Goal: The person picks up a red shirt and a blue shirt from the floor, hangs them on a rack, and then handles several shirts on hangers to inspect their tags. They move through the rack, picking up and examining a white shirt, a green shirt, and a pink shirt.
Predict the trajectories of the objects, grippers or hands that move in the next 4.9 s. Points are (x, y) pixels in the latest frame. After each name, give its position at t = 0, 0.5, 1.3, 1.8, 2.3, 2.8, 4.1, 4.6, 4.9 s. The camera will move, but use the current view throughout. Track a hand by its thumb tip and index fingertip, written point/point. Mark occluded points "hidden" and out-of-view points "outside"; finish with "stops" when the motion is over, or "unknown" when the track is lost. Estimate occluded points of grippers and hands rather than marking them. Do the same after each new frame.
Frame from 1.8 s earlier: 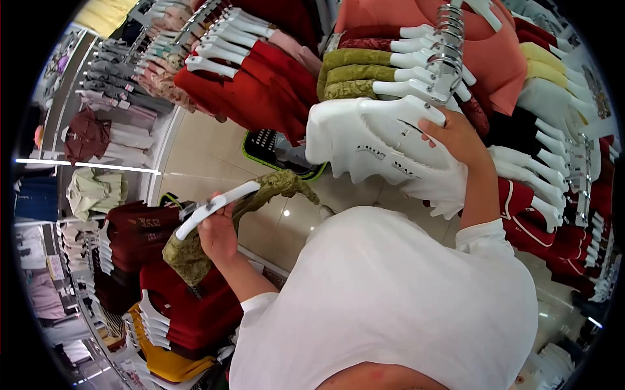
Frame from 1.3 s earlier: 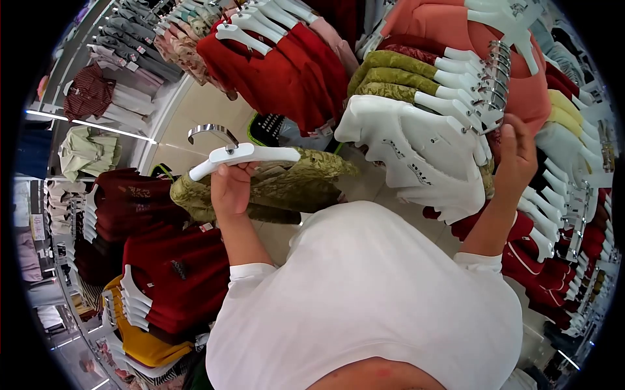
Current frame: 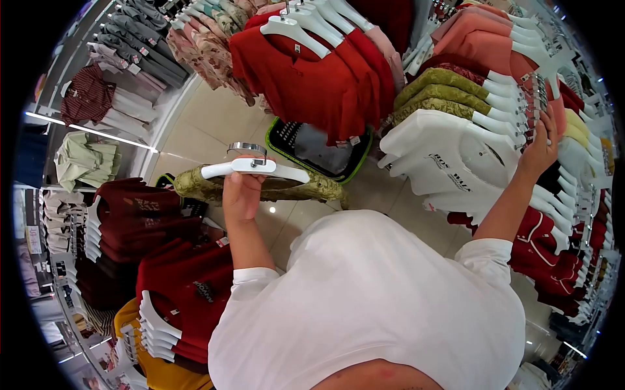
olive green patterned top: (266, 189) (267, 193) (290, 117) (272, 82) (237, 99) (235, 98) (302, 79) stops
red short-sleeved top: (298, 86) (298, 86) (298, 86) (298, 86) (292, 73) (301, 76) (351, 198) (304, 160) (285, 143)
left hand: (234, 173)/(251, 157) (240, 175)/(258, 161) (284, 71)/(303, 69) (250, 40)/(272, 39) (208, 64)/(229, 60) (209, 59)/(230, 56) (272, 50)/(287, 53) (275, 106)/(281, 109) (252, 94)/(256, 98)
right hand: (540, 121)/(541, 111) (541, 122)/(547, 111) (543, 126)/(550, 118) (484, 100)/(509, 93) (289, 48)/(305, 46) (301, 51)/(318, 53) (339, 181)/(352, 186) (300, 149)/(314, 147) (270, 125)/(282, 127)

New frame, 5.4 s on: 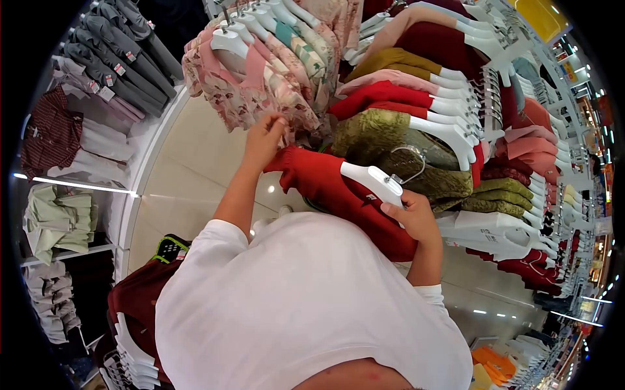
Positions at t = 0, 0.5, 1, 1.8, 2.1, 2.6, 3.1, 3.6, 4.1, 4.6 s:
red short-sleeved top: (347, 198) (339, 193) (350, 198) (209, 119) (203, 113) (223, 112) (219, 92) stops
pink floral blouse: (239, 93) (243, 85) (248, 97) (158, 181) (162, 194) (171, 180) (183, 167) (188, 160) (195, 155) (192, 157)
left hand: (281, 121)/(284, 118) (247, 51)/(248, 54) (215, 56)/(218, 50) (98, 181)/(105, 152) (96, 193)/(102, 164) (107, 179)/(113, 153) (122, 164)/(131, 140) (131, 148)/(142, 125) (138, 142)/(150, 120) (140, 146)/(152, 124)
right hand: (384, 208)/(386, 201) (377, 208)/(382, 203) (386, 209)/(390, 207) (247, 59)/(265, 71) (224, 47)/(237, 56) (230, 59)/(249, 62) (265, 57)/(277, 57) (275, 56)/(287, 50) (261, 74)/(266, 54) (268, 76)/(268, 57)

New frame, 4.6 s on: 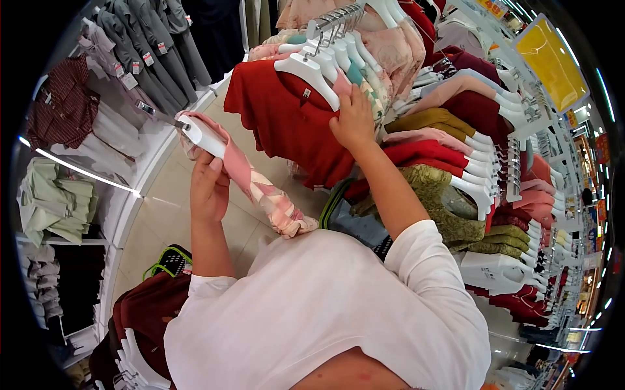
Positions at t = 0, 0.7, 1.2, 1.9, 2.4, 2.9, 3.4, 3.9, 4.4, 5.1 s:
pink floral blouse: (249, 180) (287, 182) (424, 243) (456, 335) (470, 354) (498, 335) (512, 326) (518, 344) (517, 350) (531, 336)
left hand: (214, 160)/(224, 137) (252, 154)/(267, 130) (403, 249)/(414, 211) (440, 344)/(452, 329) (453, 358)/(461, 352) (482, 343)/(484, 343) (499, 335)/(499, 337) (503, 352)/(503, 353) (505, 358)/(507, 358) (523, 345)/(522, 347)
right hand: (338, 115)/(343, 97) (334, 137)/(344, 114) (426, 282)/(426, 240) (441, 369)/(449, 340) (452, 382)/(463, 359) (484, 359)/(492, 341) (504, 346)/(507, 332) (512, 362)/(518, 349) (509, 367)/(510, 359) (525, 349)/(525, 347)

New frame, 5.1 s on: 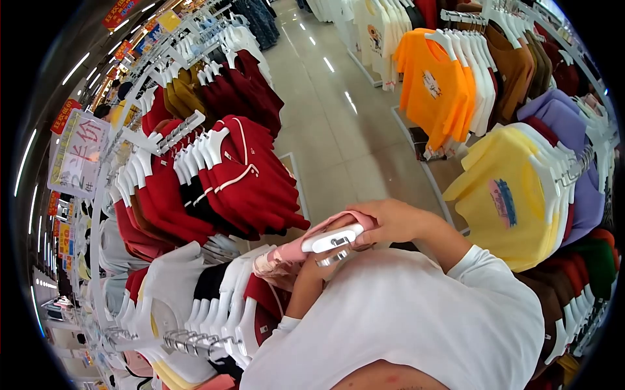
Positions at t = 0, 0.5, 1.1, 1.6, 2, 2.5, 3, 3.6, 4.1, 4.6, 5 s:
pink floral blouse: (312, 242) (295, 201) (321, 111) (311, 77) (293, 54) (289, 41) (285, 34) (266, 46) (244, 76) (245, 85) (246, 84)
maroon top: (260, 93) (260, 93) (260, 93) (260, 93) (260, 93) (260, 93) (244, 97) (272, 104) (277, 116) (273, 113) (268, 111)
left hand: (353, 243)/(351, 218) (324, 176)/(319, 159) (336, 80)/(331, 75) (316, 52)/(319, 53) (283, 45)/(283, 44) (236, 60)/(238, 62) (230, 55)/(229, 57) (249, 58)/(247, 63) (257, 58)/(253, 67) (254, 59)/(251, 65) (253, 56)/(249, 61)
right hand: (362, 242)/(349, 215) (331, 156)/(325, 149) (336, 82)/(328, 94) (314, 42)/(307, 49) (294, 28)/(287, 31) (286, 16)/(280, 20) (280, 11)/(276, 15) (253, 24)/(250, 29) (229, 48)/(227, 54) (235, 55)/(236, 57) (217, 56)/(214, 59)

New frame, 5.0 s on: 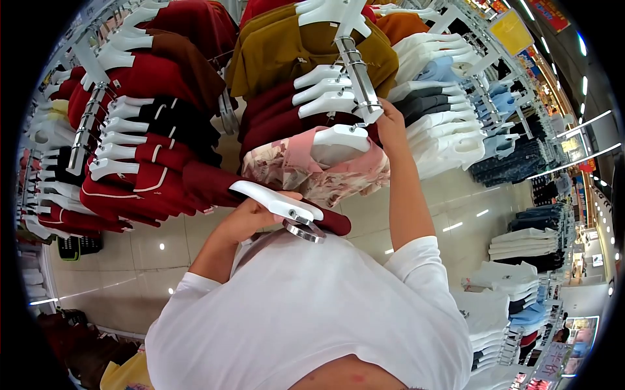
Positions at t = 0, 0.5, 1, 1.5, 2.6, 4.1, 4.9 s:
maroon top: (264, 200) (252, 203) (253, 208) (281, 217) (446, 239) (448, 168) (497, 169)
plain white top: (449, 153) (449, 153) (449, 153) (449, 153) (449, 153) (447, 151) (502, 208)
left hand: (284, 218)/(297, 198) (265, 220)/(279, 198) (264, 230)/(282, 209) (302, 244)/(322, 220) (461, 251)/(457, 230) (455, 184)/(457, 171) (489, 151)/(486, 154)
right hand: (372, 108)/(366, 101) (347, 113)/(346, 102) (370, 112)/(367, 105) (371, 259)/(367, 262) (388, 292)/(387, 294) (483, 139)/(472, 133) (533, 215)/(531, 208)

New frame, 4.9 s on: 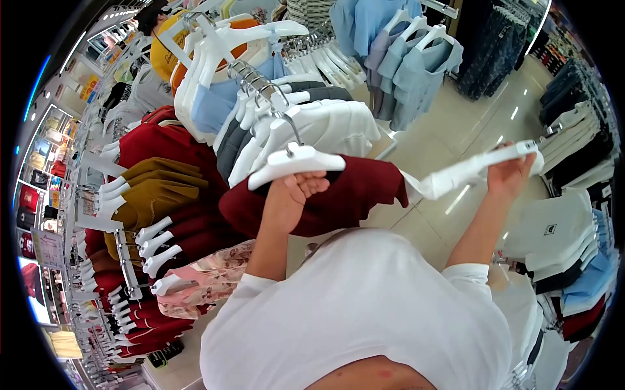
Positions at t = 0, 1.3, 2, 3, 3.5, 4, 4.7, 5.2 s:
maroon top: (317, 195) (334, 162) (334, 131) (405, 86) stops
plain white top: (469, 174) (482, 191) (458, 128) (467, 87) (488, 92) (494, 90) (471, 65) (432, 60)
light blue top with bow: (425, 80) (425, 80) (425, 80) (425, 80) (425, 80) (420, 70) (404, 129) (413, 137)
left hand: (287, 174)/(312, 164) (284, 143)/(300, 136) (298, 134)/(303, 131) (436, 69)/(436, 75) (439, 37)/(432, 37) (438, 34)/(439, 33) (446, 91)/(432, 87) (459, 102)/(448, 97)
right hand: (532, 157)/(522, 144) (525, 171)/(514, 165) (493, 98)/(483, 99) (486, 63)/(479, 65) (510, 72)/(503, 73) (516, 68)/(509, 68) (483, 38)/(476, 39) (447, 27)/(438, 30)

